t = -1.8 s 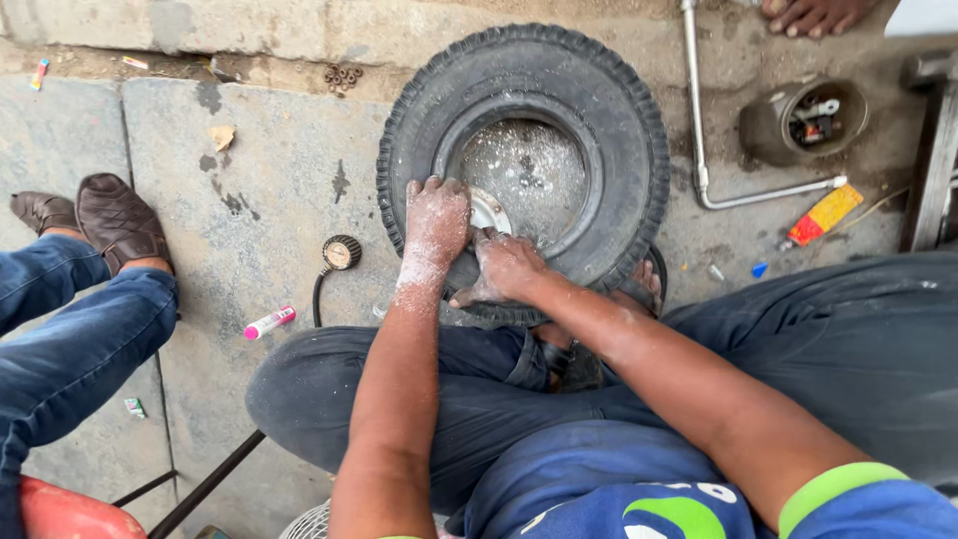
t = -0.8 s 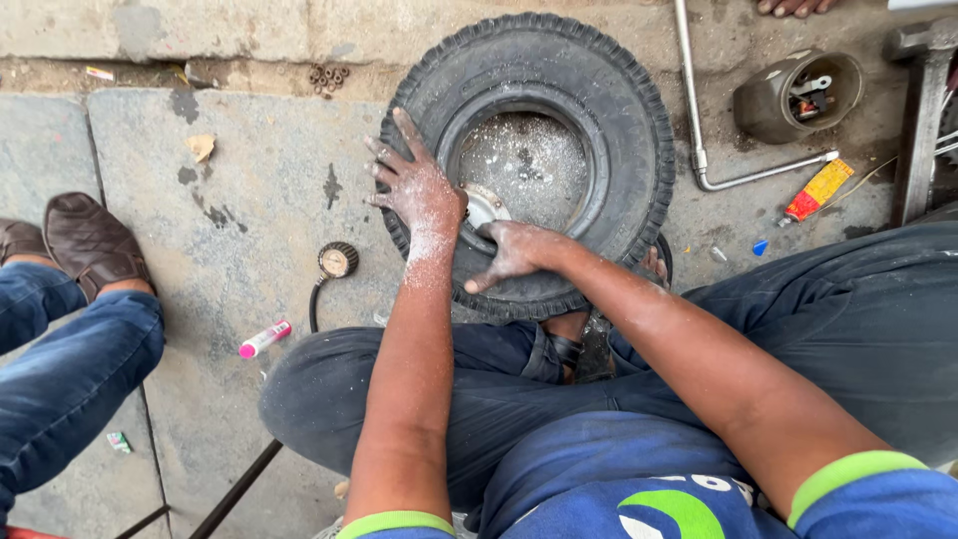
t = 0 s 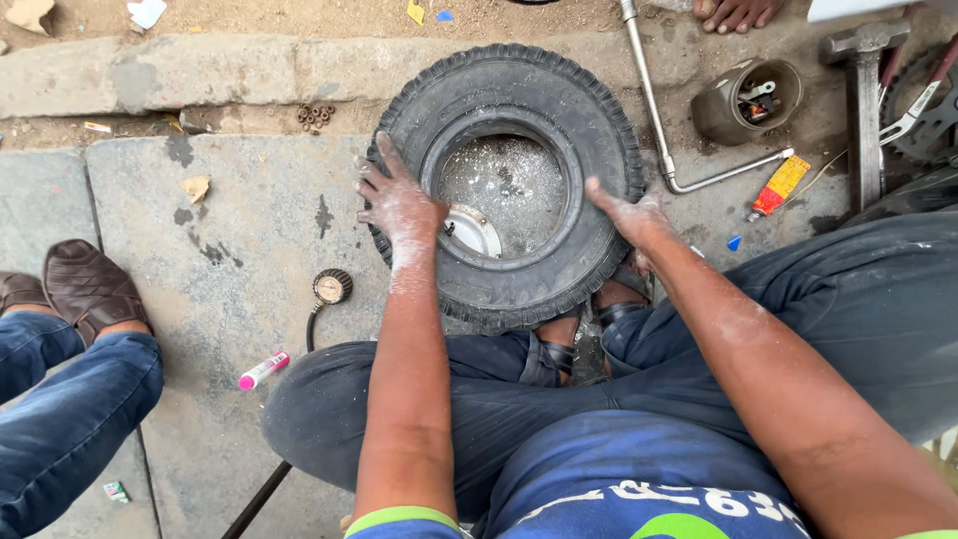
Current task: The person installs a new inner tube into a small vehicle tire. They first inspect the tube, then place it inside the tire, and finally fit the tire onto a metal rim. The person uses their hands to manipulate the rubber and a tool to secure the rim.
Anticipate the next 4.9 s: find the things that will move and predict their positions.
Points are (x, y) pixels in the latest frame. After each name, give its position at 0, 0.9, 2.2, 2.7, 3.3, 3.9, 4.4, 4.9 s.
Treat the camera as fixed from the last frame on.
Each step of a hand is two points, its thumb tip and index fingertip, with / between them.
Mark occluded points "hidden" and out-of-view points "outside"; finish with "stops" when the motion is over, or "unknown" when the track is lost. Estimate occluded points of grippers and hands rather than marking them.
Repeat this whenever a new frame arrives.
black rubber tire: (506, 186) (523, 132) (507, 132) (492, 159) (500, 153) (511, 140) (507, 138) (506, 122)
white metal wheel hub plate: (460, 244) (460, 244) (460, 244) (460, 244) (460, 244) (445, 247) (414, 230) (414, 230)
left hand: (450, 201)/(367, 138) (456, 284)/(478, 185) (338, 199)/(307, 190) (242, 216)/(241, 212) (377, 225)/(409, 215) (485, 253)/(467, 239) (476, 286)/(455, 286) (352, 199)/(339, 205)
right hand: (590, 182)/(656, 194) (529, 240)/(541, 167) (522, 249)/(513, 172) (664, 273)/(671, 175) (523, 320)/(467, 236) (510, 288)/(461, 176) (523, 284)/(460, 190) (549, 263)/(477, 197)

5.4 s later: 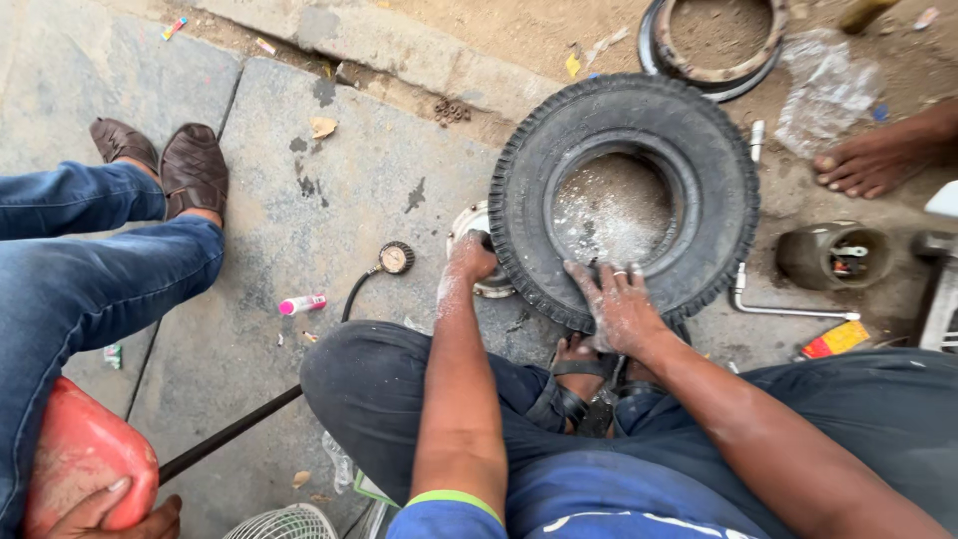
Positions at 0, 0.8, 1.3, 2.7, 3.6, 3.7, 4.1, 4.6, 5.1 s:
black rubber tire: (624, 202) (610, 194) (615, 198) (610, 185) (602, 181) stops
white metal wheel hub plate: (486, 247) (430, 262) (501, 206) (526, 211) (538, 195) (536, 189) (530, 198) (526, 195) (513, 231)
yellow oil bottle with nozzle: (865, 13) (865, 13) (865, 13) (865, 13) (865, 13) (865, 13) outside outside outside
left hand: (488, 257)/(486, 246) (449, 273)/(415, 247) (526, 236)/(493, 201) (534, 255)/(536, 230) (561, 246)/(542, 219) (557, 248)/(539, 222) (543, 265)/(532, 232) (546, 264)/(530, 233) (536, 292)/(522, 263)
right hand: (587, 350)/(571, 259) (579, 322)/(558, 236) (587, 315)/(577, 250) (597, 308)/(579, 262) (800, 34)/(822, 30) (841, 19)/(864, 15) (848, 21)/outside (853, 3)/outside outside

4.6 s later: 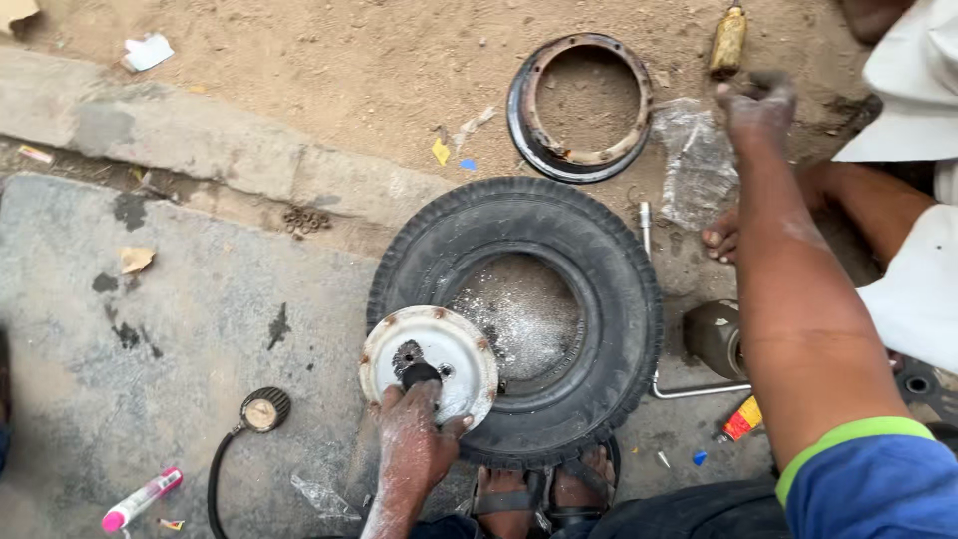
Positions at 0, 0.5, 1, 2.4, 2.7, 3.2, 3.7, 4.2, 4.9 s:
white metal wheel hub plate: (428, 371) (419, 412) (423, 371) (439, 373) (441, 373) (439, 373) (440, 373) (436, 385) (438, 376)
yellow oil bottle with nozzle: (728, 42) (709, 71) (720, 107) (545, 414) (544, 415) (542, 416) (544, 412) (558, 407) (549, 402)
left hand: (463, 424)/(438, 387) (456, 463)/(434, 425) (455, 419)/(437, 380) (464, 421)/(448, 390) (465, 422)/(447, 395) (464, 422)/(445, 395) (465, 421)/(446, 394) (459, 422)/(448, 383) (450, 412)/(449, 388)
right hand: (717, 92)/(749, 73) (687, 72)/(736, 51) (779, 112)/(726, 98) (534, 420)/(564, 387) (533, 420)/(562, 387) (530, 423)/(560, 389) (532, 418)/(564, 384) (552, 406)/(573, 374) (536, 407)/(565, 375)

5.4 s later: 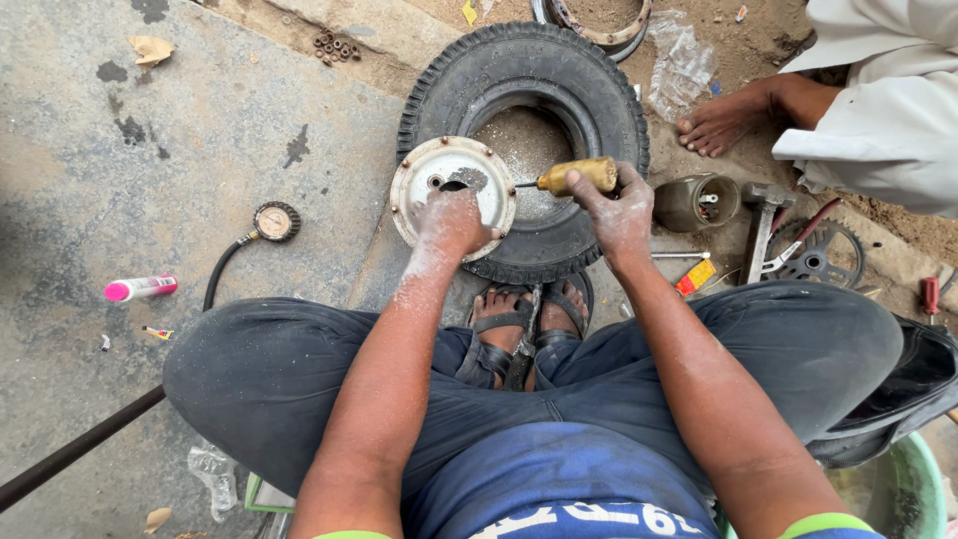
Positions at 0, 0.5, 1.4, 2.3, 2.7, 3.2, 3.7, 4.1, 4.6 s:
left hand: (485, 238)/(462, 212) (473, 239)/(451, 214) (476, 238)/(460, 214) (479, 239)/(461, 219) (479, 239)/(459, 218) (474, 250)/(461, 225) (473, 251)/(460, 222) (473, 253)/(459, 223) (481, 254)/(465, 226)

